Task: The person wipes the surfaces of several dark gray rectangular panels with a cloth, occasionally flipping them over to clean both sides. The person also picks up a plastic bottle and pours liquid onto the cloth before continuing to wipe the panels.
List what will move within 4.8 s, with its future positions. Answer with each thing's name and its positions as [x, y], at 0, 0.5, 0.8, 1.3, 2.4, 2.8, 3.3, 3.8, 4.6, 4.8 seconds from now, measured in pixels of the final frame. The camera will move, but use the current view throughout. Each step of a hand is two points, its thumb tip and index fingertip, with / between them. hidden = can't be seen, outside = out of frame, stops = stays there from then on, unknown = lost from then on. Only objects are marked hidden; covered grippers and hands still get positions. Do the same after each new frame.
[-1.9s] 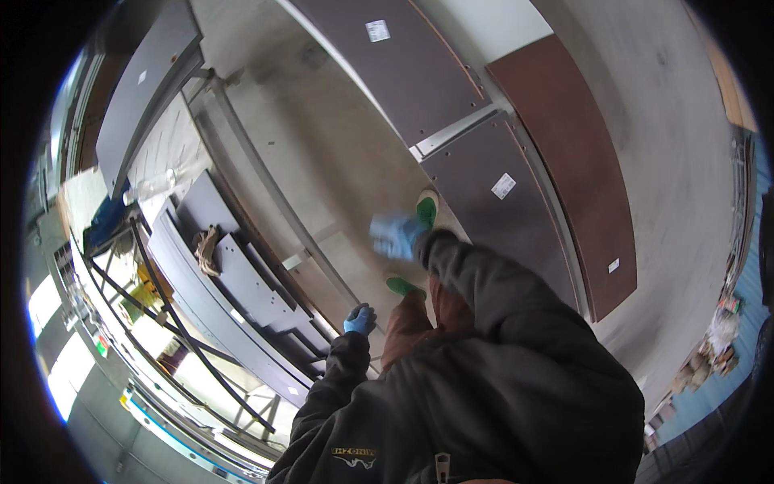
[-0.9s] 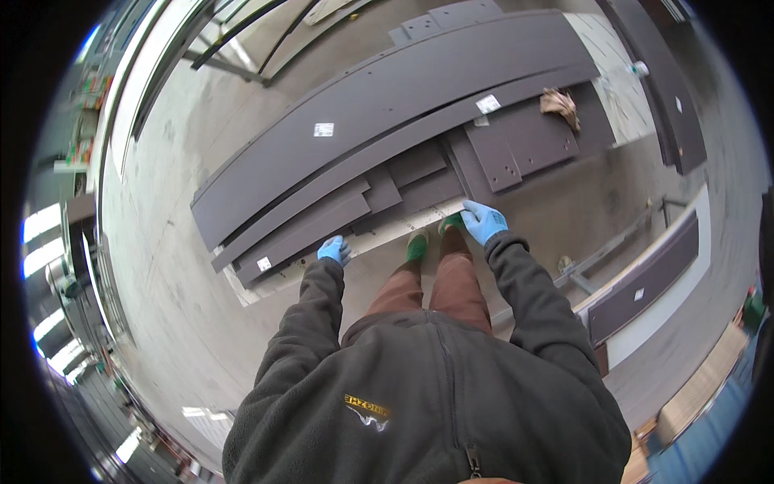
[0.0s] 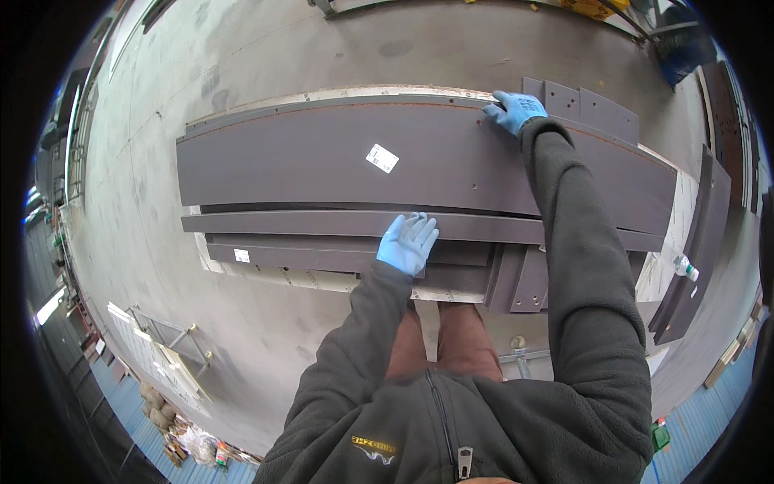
large dark gray grooved panel: [417, 160] [415, 160] [414, 170] [407, 195] [430, 375] [483, 444] [482, 424] [480, 428] [482, 422] [487, 423]
left hand: [400, 217]/[418, 214] [403, 218]/[422, 214] [411, 214]/[431, 211] [360, 222]/[400, 206] [331, 369]/[382, 359] [442, 436]/[475, 425] [466, 415]/[485, 401] [476, 416]/[488, 408] [476, 413]/[487, 404] [477, 413]/[492, 398]
right hand: [488, 109]/[499, 101] [491, 109]/[516, 111] [499, 134]/[529, 132] [483, 207]/[534, 187] [521, 476]/[535, 463] outside [545, 476]/[543, 466] [532, 482]/[540, 467] [528, 477]/[527, 467] [526, 479]/[523, 470]

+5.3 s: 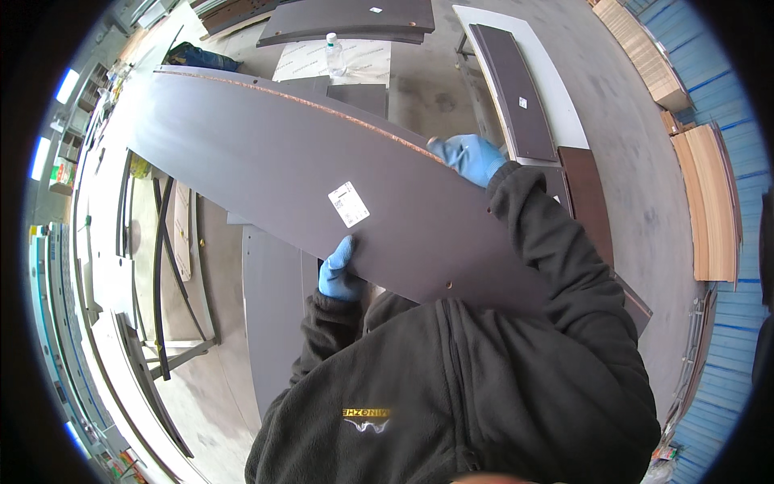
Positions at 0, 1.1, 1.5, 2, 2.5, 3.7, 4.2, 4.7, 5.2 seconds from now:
large dark gray grooved panel: [404, 215] [522, 163] [539, 158] [540, 152] [536, 156] [543, 179] [548, 171] [557, 160] [549, 166]
left hand: [343, 241]/[356, 226] [478, 157]/[482, 159] [508, 149]/[515, 157] [519, 144]/[523, 152] [510, 151]/[508, 159] [508, 171]/[502, 177] [519, 172]/[517, 180] [523, 181]/[519, 187] [430, 217]/[429, 224]
right hand: [432, 135]/[450, 163] [551, 161]/[550, 166] [574, 171]/[573, 175] [569, 188]/[569, 193] [563, 186]/[563, 191] [566, 202]/[563, 209] [600, 186]/[598, 187] [529, 164]/[528, 171] [546, 139]/[546, 141]

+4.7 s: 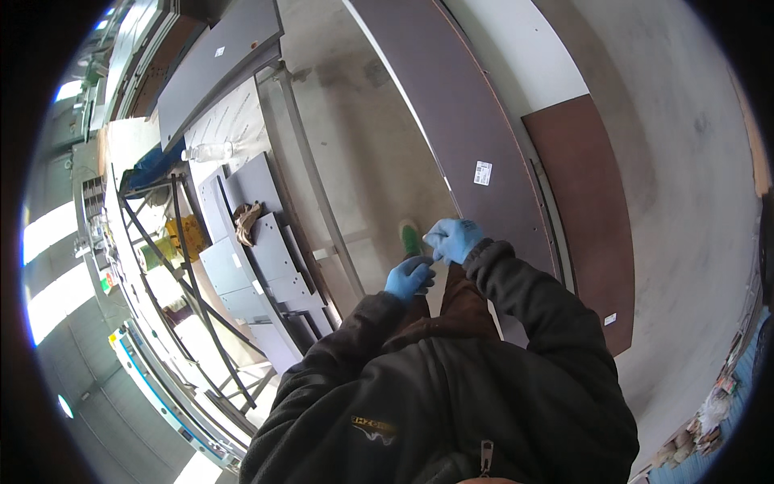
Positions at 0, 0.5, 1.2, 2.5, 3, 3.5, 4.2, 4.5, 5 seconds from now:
large dark gray grooved panel: [493, 191] [491, 189] [484, 182] [287, 79] stops
long narrow dark gray strip: [275, 317] [275, 317] [275, 317] [275, 317] [278, 321] [288, 309] [281, 304] [286, 304] [285, 309]
crumpled beige cloth: [248, 221] [248, 221] [248, 221] [250, 228] [259, 213] [244, 235] [227, 211] [214, 178] [245, 284]
left hand: [425, 264]/[431, 260] [351, 305]/[357, 304] [372, 276]/[385, 277] [338, 336]/[343, 332] [302, 332]/[285, 337] [299, 325]/[287, 321] [298, 329]/[288, 327] stops
right hand: [430, 236]/[437, 239] [493, 121]/[496, 120] [497, 82]/[500, 87] [264, 229]/[246, 221] [261, 212]/[256, 206] [243, 238]/[240, 230] [240, 231]/[230, 229] [220, 183]/[212, 181] [260, 288]/[250, 288]

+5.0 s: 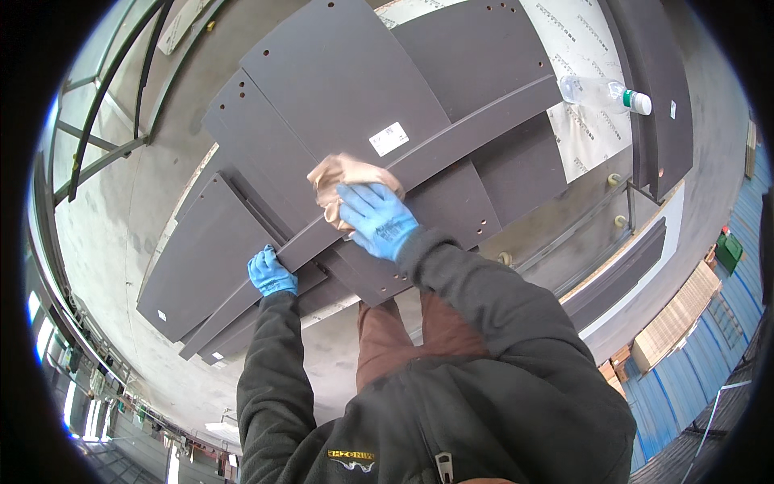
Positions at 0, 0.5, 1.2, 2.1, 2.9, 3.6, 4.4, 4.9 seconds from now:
crumpled beige cloth: [347, 181] [475, 120] [546, 85] [489, 122] [471, 122] [427, 142] [454, 134] [431, 144]
right hand: [361, 225]/[347, 200] [441, 149]/[453, 123] [534, 94]/[546, 73] [463, 144]/[468, 137] [453, 147]/[456, 138] [417, 157]/[423, 155] [433, 158]/[440, 161] [411, 170]/[419, 168]

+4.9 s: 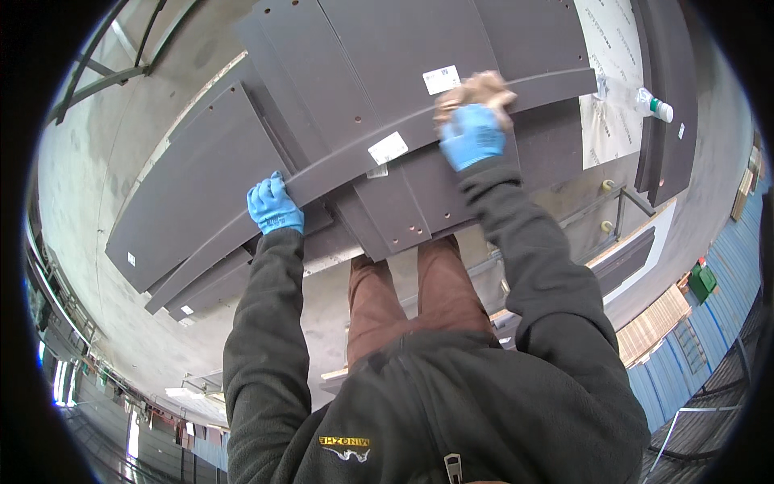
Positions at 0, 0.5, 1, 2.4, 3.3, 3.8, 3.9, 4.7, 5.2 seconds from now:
crumpled beige cloth: [476, 98] [438, 104] [445, 106] [473, 95] [496, 93] stops
right hand: [448, 119]/[455, 120] [419, 133]/[425, 131] [427, 130]/[435, 129] [446, 117]/[454, 119] [443, 120]/[473, 95] [444, 124]/[474, 96] [438, 122]/[471, 92] [430, 131]/[468, 89] [441, 127]/[472, 96]

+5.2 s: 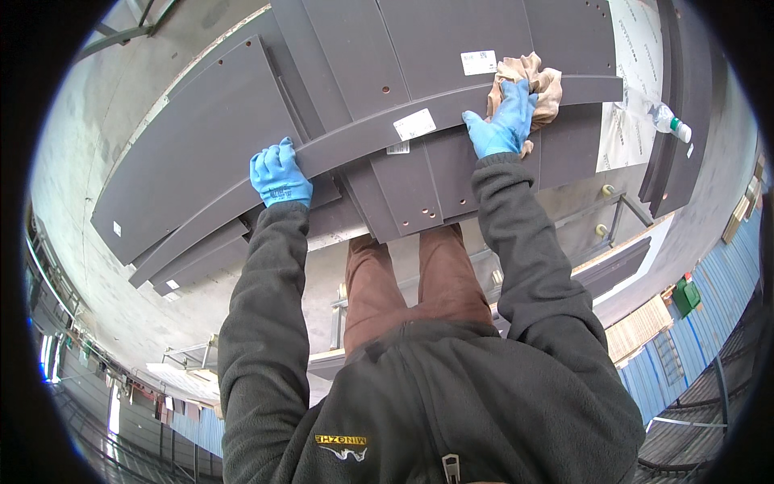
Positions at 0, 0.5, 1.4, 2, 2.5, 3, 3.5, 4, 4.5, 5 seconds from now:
long narrow dark gray strip: [356, 139] [357, 140] [342, 144] [355, 235] [376, 394] [344, 378] [355, 397] [358, 429] [409, 407] [437, 449]
crumpled beige cloth: [528, 86] [531, 83] [622, 103] [512, 231] [712, 228] [340, 420] [699, 193] [720, 210] [739, 305] [757, 317]
left hand: [289, 159]/[289, 141] [291, 163]/[289, 138] [280, 167]/[278, 144] [327, 275]/[322, 253] [294, 464]/[288, 441] [309, 428]/[315, 404] [304, 449]/[297, 423] [326, 467]/[310, 423] [377, 448]/[377, 402] [411, 450]/[407, 406]
right hand: [467, 110]/[503, 85] [508, 92]/[517, 83] [641, 100]/[639, 93] [414, 280]/[418, 251] [735, 231]/[727, 214] [350, 427]/[355, 407] [686, 201]/[694, 196] [721, 223]/[729, 215] unknown

